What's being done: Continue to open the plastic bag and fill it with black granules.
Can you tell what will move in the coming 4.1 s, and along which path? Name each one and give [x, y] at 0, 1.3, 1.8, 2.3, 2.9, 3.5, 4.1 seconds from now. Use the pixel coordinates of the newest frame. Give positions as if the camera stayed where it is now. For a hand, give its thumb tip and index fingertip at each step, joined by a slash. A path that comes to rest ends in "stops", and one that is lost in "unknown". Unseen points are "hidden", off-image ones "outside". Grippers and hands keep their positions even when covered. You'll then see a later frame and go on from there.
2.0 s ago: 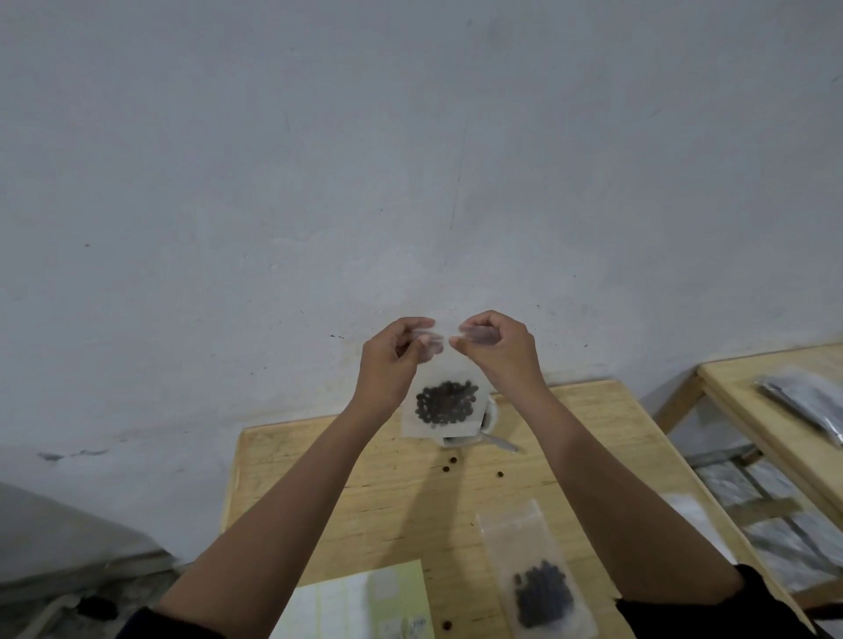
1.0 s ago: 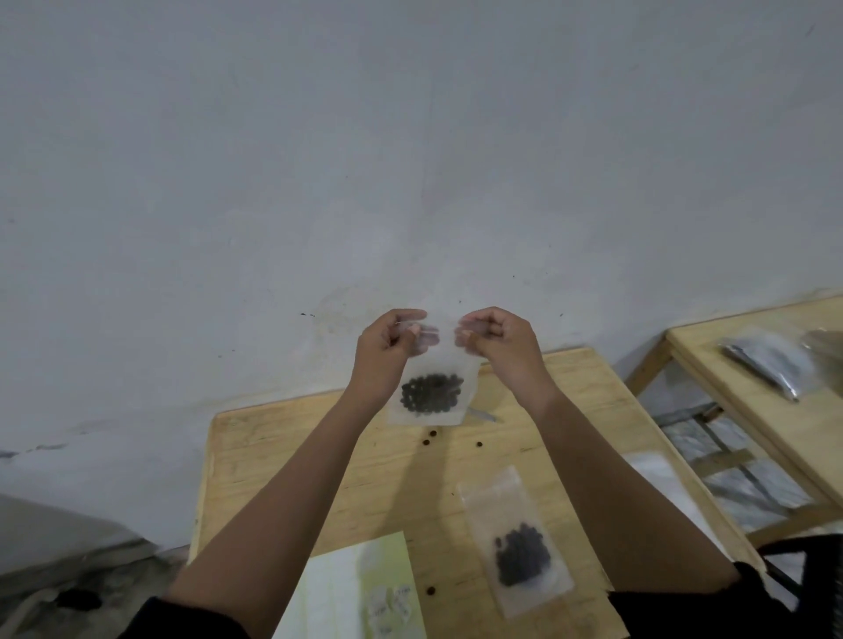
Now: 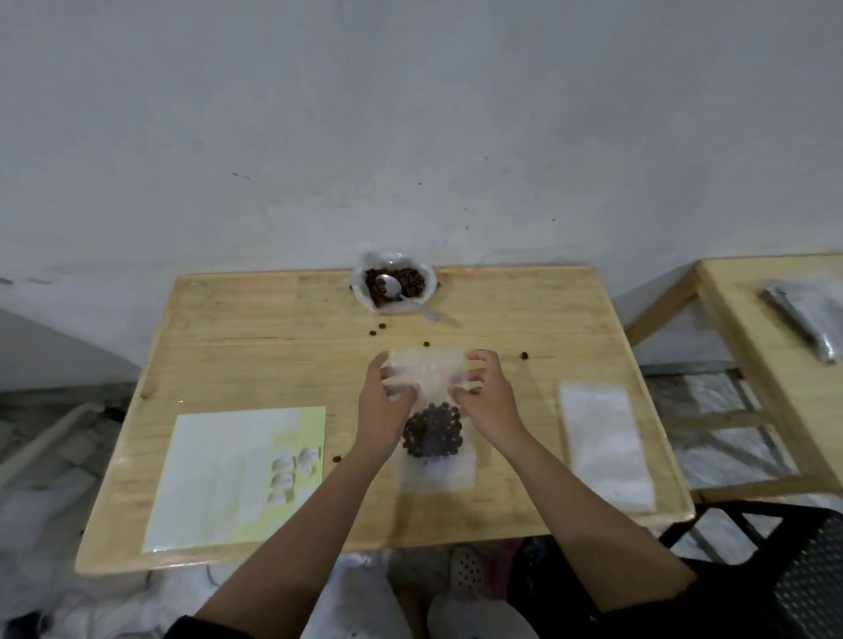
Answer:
translucent zip bag: [432, 408] [427, 437] stops
translucent zip bag: [606, 444] [614, 436] [634, 432] [523, 316] [271, 270] [242, 245] [276, 237]
left hand: [415, 381]/[385, 350] [593, 449]/[567, 403] [595, 419]/[582, 385] [476, 269]/[473, 262] [274, 233]/[288, 223] [292, 238]/[296, 224] [314, 246]/[312, 216]
right hand: [448, 385]/[465, 355] [618, 450]/[635, 422] [648, 421]/[656, 407] [542, 312]/[538, 297] [312, 237]/[299, 226] [290, 211]/[294, 215] [321, 220]/[313, 226]

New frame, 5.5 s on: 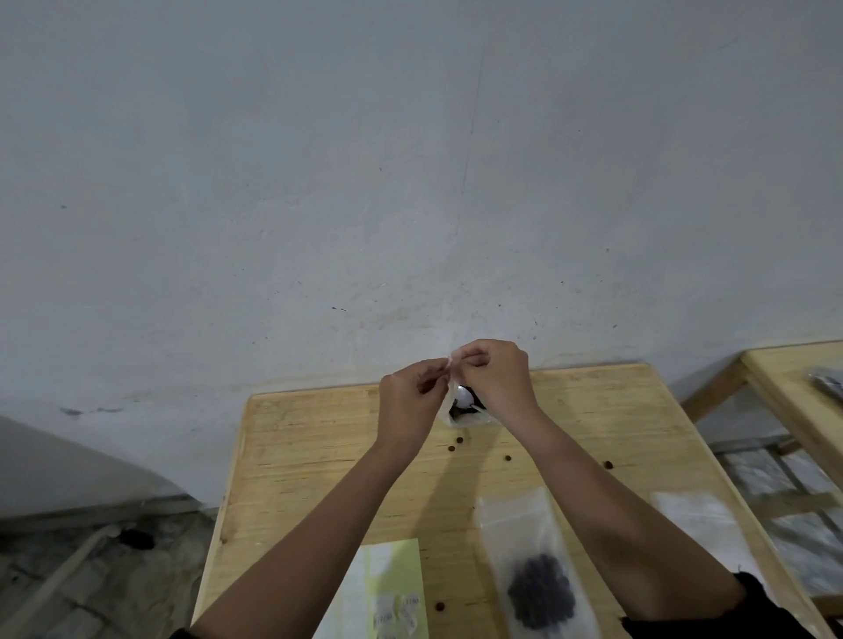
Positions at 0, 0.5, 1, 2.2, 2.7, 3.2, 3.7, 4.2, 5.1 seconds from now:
translucent zip bag: [450, 385] [447, 391] [449, 390] [445, 363] [447, 376] [415, 436] [429, 447] [440, 412] [449, 412]
metal spoon: [469, 401] [469, 401] [469, 401] [469, 401] [469, 401] [469, 401] [489, 389] [507, 370] [516, 380]
left hand: [444, 379]/[450, 361] [437, 382]/[441, 364] [435, 370]/[437, 362] [479, 386]/[449, 316] [484, 402]/[459, 333] [455, 441]/[432, 372] [471, 435]/[440, 381] [476, 417]/[435, 367] [473, 437]/[440, 366]
right hand: [457, 365]/[452, 361] [460, 371]/[457, 363] [483, 376]/[465, 376] [443, 367]/[437, 352] [439, 391]/[445, 356] [508, 387]/[509, 385] [504, 392]/[502, 392] [534, 369]/[522, 366] [551, 378]/[542, 375]

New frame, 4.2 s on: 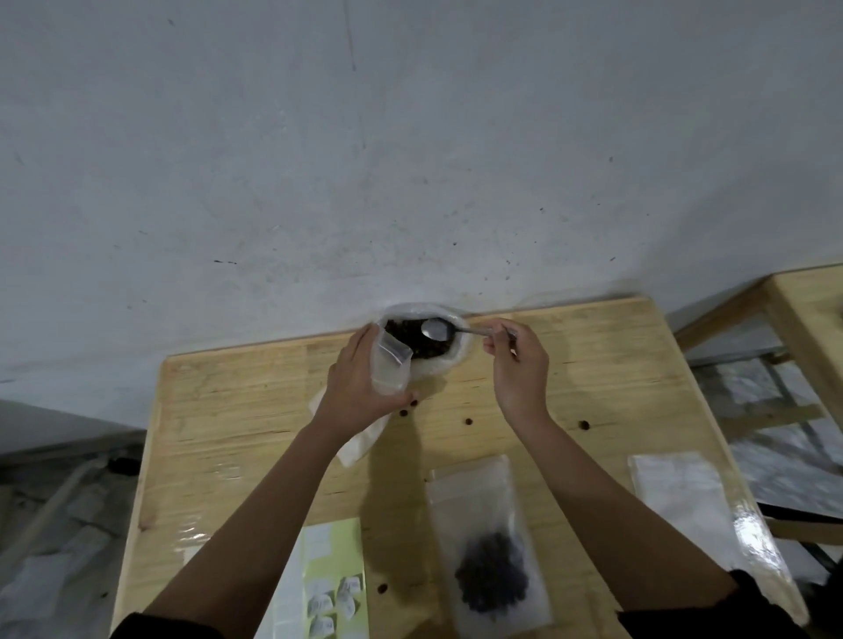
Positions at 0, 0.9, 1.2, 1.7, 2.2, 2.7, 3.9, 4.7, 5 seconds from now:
translucent zip bag: [379, 385] [395, 378] [396, 379] [395, 381] [398, 380] [398, 384] [398, 382] [369, 388] [378, 392]
metal spoon: [464, 331] [471, 348] [473, 337] [457, 358] [474, 358] [472, 345] [464, 356] [440, 377] hidden
left hand: [420, 395]/[378, 323] [424, 408]/[384, 321] [423, 405]/[386, 319] [424, 408]/[393, 323] [427, 409]/[385, 324] [438, 414]/[392, 328] [427, 414]/[391, 326] [406, 428]/[365, 332] [422, 434]/[377, 332]
right hand: [500, 326]/[485, 322] [520, 339]/[507, 338] [528, 328]/[509, 327] [491, 354]/[479, 354] [522, 348]/[512, 349] [508, 346]/[498, 339] [519, 335]/[503, 336] [497, 382]/[494, 365] [404, 399]/[399, 391]

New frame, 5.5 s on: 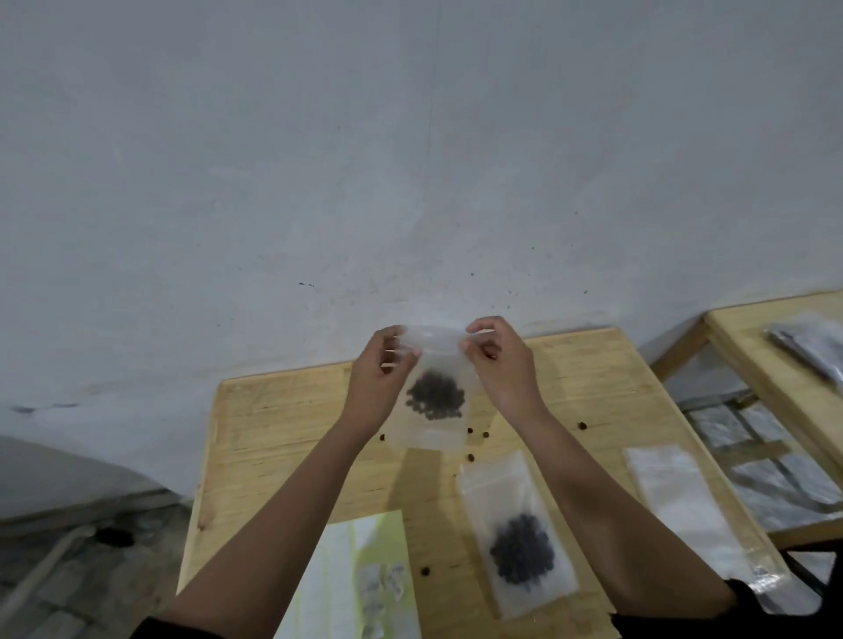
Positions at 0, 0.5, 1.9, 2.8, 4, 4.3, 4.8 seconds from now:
translucent zip bag: [432, 387] [412, 372] [550, 362] [585, 440] [527, 521] [519, 530] [518, 528]
left hand: [419, 351]/[405, 329] [396, 321]/[394, 306] [528, 326]/[516, 290] [569, 391]/[545, 365] [505, 511]/[471, 480] [501, 529]/[461, 493] [596, 479]/[580, 439]
right hand: [463, 340]/[466, 333] [440, 324]/[447, 314] [576, 319]/[581, 308] [583, 387]/[590, 356] [535, 501]/[543, 460] [525, 523]/[526, 467] [633, 479]/[633, 450]

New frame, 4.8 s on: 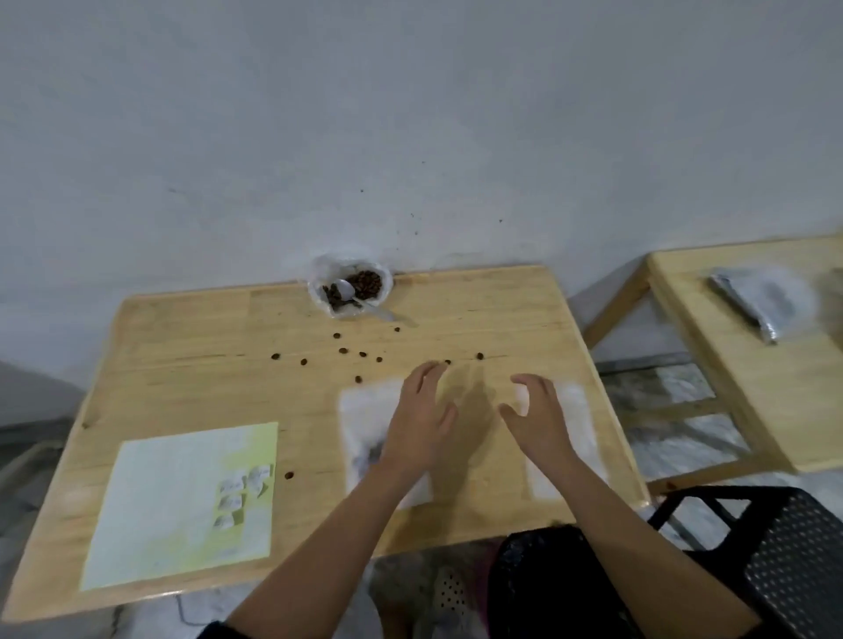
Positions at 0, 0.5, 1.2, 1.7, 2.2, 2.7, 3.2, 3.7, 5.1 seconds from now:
translucent zip bag: [569, 439] [569, 439] [563, 440] [556, 431] [557, 402] [381, 341] [221, 268] [231, 243] [260, 265]
left hand: [453, 398]/[446, 361] [548, 446]/[523, 400] [546, 441]/[523, 400] [548, 430]/[519, 394] [530, 372]/[508, 341] [345, 308]/[358, 301] [219, 247]/[226, 220] [232, 224]/[239, 201] [242, 260]/[257, 238]
right hand: [500, 403]/[509, 377] [566, 462]/[589, 424] [599, 432]/[607, 434] [591, 426]/[595, 421] [599, 384]/[602, 377] [414, 311]/[403, 299] [229, 222]/[230, 224] [228, 197]/[237, 203] [266, 251]/[260, 242]

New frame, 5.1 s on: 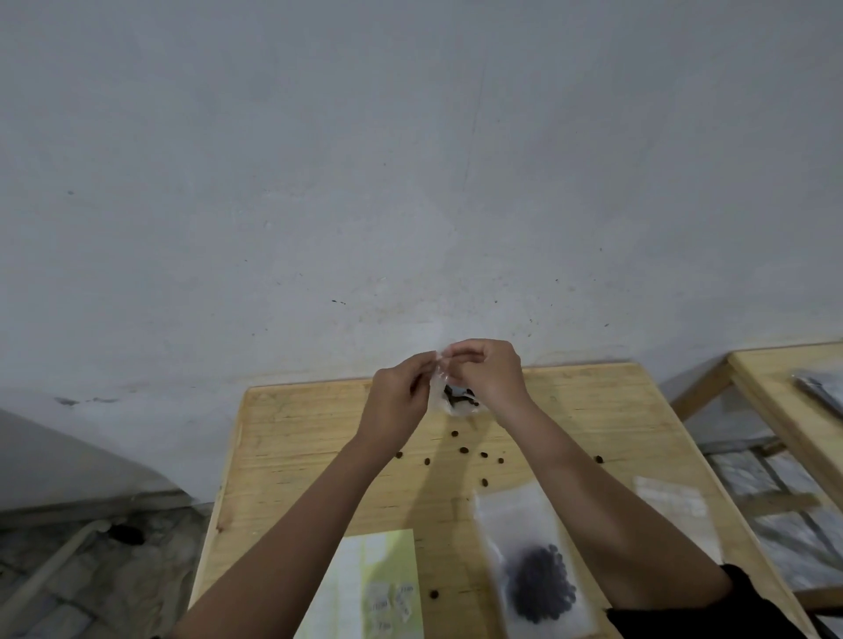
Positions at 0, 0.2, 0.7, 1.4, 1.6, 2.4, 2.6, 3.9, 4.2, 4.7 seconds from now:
translucent zip bag: [440, 378] [453, 399] [466, 387] [450, 379] [446, 377] [426, 385] [427, 388] [439, 442] [447, 434] [449, 434]
metal spoon: [493, 405] [493, 405] [493, 405] [493, 405] [493, 405] hidden hidden [478, 376] [500, 364] [489, 388]
left hand: [421, 373]/[435, 352] [412, 376]/[430, 357] [449, 374]/[450, 341] [487, 417]/[445, 328] [490, 401]/[448, 334] [470, 409]/[437, 342] [466, 410]/[439, 350] [483, 415]/[442, 379] [486, 407]/[445, 371] [492, 424]/[449, 371]
right hand: [445, 365]/[442, 358] [448, 369]/[444, 364] [459, 356]/[454, 355] [470, 352]/[459, 349] [466, 366]/[452, 368] [417, 380]/[420, 375] [418, 396]/[431, 365] [498, 369]/[490, 369] [523, 361]/[511, 358] [517, 386]/[508, 384]

